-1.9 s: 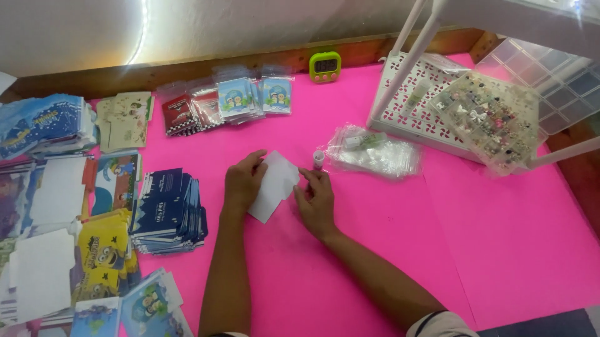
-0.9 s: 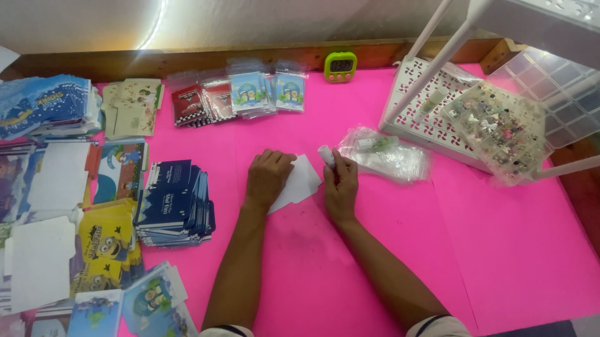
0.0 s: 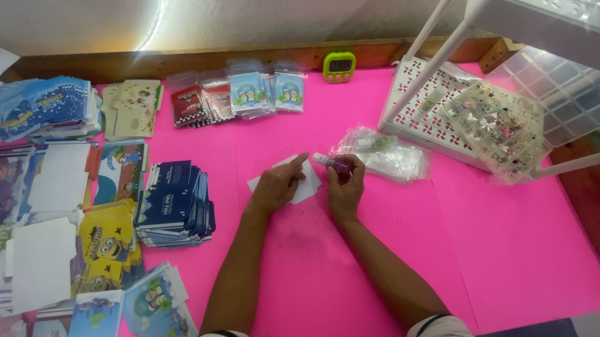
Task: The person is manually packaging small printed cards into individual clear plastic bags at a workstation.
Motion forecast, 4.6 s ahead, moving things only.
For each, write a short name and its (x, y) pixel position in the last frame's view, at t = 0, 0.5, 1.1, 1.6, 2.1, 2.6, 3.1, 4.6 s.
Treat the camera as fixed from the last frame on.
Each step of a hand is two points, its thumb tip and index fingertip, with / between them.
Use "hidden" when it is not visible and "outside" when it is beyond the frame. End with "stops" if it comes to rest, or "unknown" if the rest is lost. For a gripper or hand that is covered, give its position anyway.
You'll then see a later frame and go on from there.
small card envelope, blue printed outside and white inside: (287, 183) (297, 190) (295, 195) (298, 191) stops
purple and white glue stick: (331, 163) (326, 166) (310, 171) (327, 162) (319, 165) (318, 166) (321, 177) (324, 190)
left hand: (297, 177)/(305, 156) (305, 185)/(301, 147) (303, 177)/(300, 149) (306, 188)/(303, 148) (305, 189)/(305, 151) (296, 184)/(305, 151) stops
right hand: (330, 167)/(345, 156) (323, 171)/(350, 157) (309, 178)/(313, 160) (319, 169)/(330, 157) (316, 171)/(322, 158) (316, 175)/(321, 160) (319, 185)/(321, 171) (324, 197)/(325, 183)

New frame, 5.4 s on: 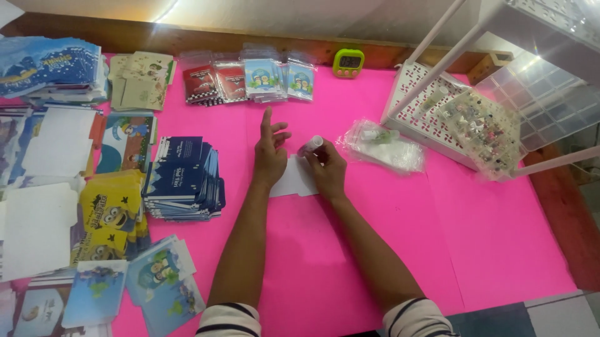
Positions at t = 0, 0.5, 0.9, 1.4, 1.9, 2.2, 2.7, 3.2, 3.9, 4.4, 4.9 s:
small card envelope, blue printed outside and white inside: (292, 177) (290, 179) (295, 176) (298, 176) (300, 175) (302, 174) (303, 175) (303, 174) (300, 176) (301, 176) (306, 176)
purple and white glue stick: (310, 147) (298, 145) (312, 143) (316, 149) (325, 128) (329, 130) (326, 133) stops
left hand: (278, 153)/(268, 110) (278, 152)/(267, 110) (278, 151)/(268, 110) (279, 152)/(273, 111) (283, 149)/(296, 132) (287, 147)/(297, 141) (289, 151)/(297, 145) (290, 152)/(296, 152) (299, 147)/(300, 144) (294, 155)/(297, 131) (295, 156)/(308, 158)
right hand: (306, 153)/(311, 143) (298, 152)/(298, 138) (312, 150)/(314, 138) (317, 156)/(320, 144) (320, 138)/(328, 127) (321, 137)/(331, 125) (318, 142)/(323, 132) (319, 168)/(320, 160) (315, 165)/(310, 160) (314, 168)/(315, 158) (329, 167)/(327, 156)

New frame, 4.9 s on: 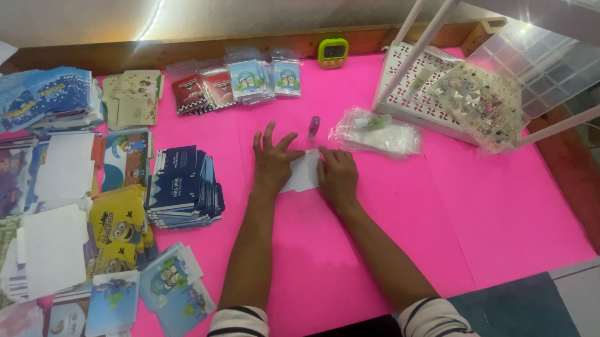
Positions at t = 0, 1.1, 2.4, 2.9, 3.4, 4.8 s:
small card envelope, blue printed outside and white inside: (301, 172) (303, 174) (300, 175) (300, 175) (296, 173) (284, 178)
left hand: (288, 153)/(301, 154) (300, 156)/(306, 161) (299, 156)/(308, 157) (296, 154)/(307, 149) (291, 148)/(296, 135) (273, 173)/(270, 165)
right hand: (322, 160)/(320, 149) (320, 189)/(326, 159) (314, 184)/(311, 163) (317, 167)/(322, 169) (315, 165)/(307, 156) (285, 193)/(295, 163)

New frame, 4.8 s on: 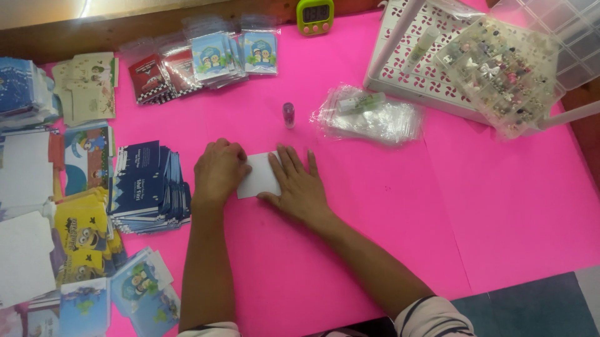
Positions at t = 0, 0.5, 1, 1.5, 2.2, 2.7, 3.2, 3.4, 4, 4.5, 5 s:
small card envelope, blue printed outside and white inside: (258, 175) (259, 176) (260, 176) (272, 175) (279, 176) (279, 178) (284, 183) (286, 184) (288, 188) (289, 186) (305, 148)
left hand: (244, 169)/(242, 161) (247, 172)/(242, 160) (249, 165)/(240, 137) (253, 135)/(250, 119) (279, 166)/(277, 145) (280, 164)/(280, 151) (281, 167)/(277, 158) (280, 170)/(277, 159) (285, 174)/(281, 165) (286, 176)/(279, 169) (295, 154)/(283, 162)
right hand: (257, 194)/(271, 156) (258, 193)/(269, 156) (258, 193)/(266, 159) (271, 183)/(282, 143) (297, 165)/(307, 130) (292, 163)/(292, 147) (290, 167)/(288, 145) (293, 169)/(289, 145) (302, 167)/(293, 143) (304, 167)/(290, 148) (317, 149)/(314, 154)

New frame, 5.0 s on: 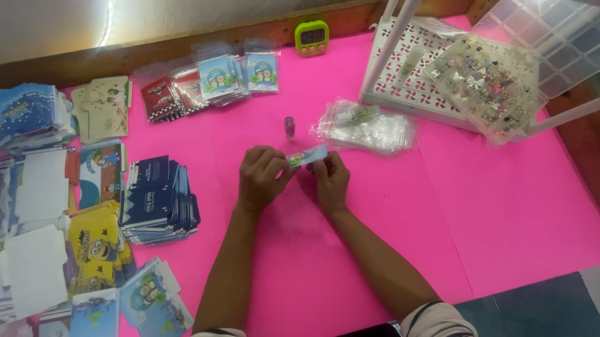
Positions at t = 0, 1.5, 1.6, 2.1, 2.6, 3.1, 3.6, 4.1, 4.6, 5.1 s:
small card envelope, blue printed outside and white inside: (306, 157) (281, 164) (280, 165) (286, 171) (279, 170) (272, 166) (281, 171) (283, 165) (279, 157) (274, 150)
small clear plastic bag: hidden (337, 147) (337, 147) (307, 159) (294, 170) (297, 162) (302, 175) (314, 189) (316, 192) (315, 196)
left hand: (296, 163)/(286, 170) (278, 169)/(269, 138) (278, 169)/(269, 138) (286, 163)/(293, 164) (279, 166)/(281, 170) (269, 161)/(272, 164) (282, 171)/(282, 171) (276, 161)/(286, 162) (276, 165)/(264, 134) (273, 158)/(252, 132)
right hand: (317, 158)/(314, 164) (323, 153)/(326, 153) (320, 155)/(325, 152) (306, 161)/(309, 159) (325, 158)/(334, 133) (323, 159)/(327, 135) (359, 142)/(318, 157) (310, 171)/(309, 164) (310, 176)/(310, 163) (302, 182)/(304, 170)

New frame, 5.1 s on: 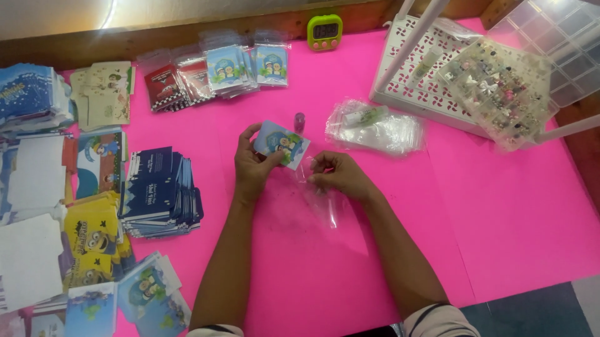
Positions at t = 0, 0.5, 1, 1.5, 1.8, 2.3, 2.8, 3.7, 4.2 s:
small card envelope, blue printed outside and white inside: (282, 145) (285, 154) (283, 150) (288, 156) (289, 158) (289, 167) (286, 166) (289, 164) (282, 155)
left hand: (281, 153)/(260, 125) (278, 152)/(268, 131) (275, 151)/(260, 133) (280, 153)/(273, 134) (281, 153)/(277, 134) (284, 158)/(285, 138) (280, 156)/(280, 138) (293, 162)/(277, 129) (280, 153)/(261, 125)

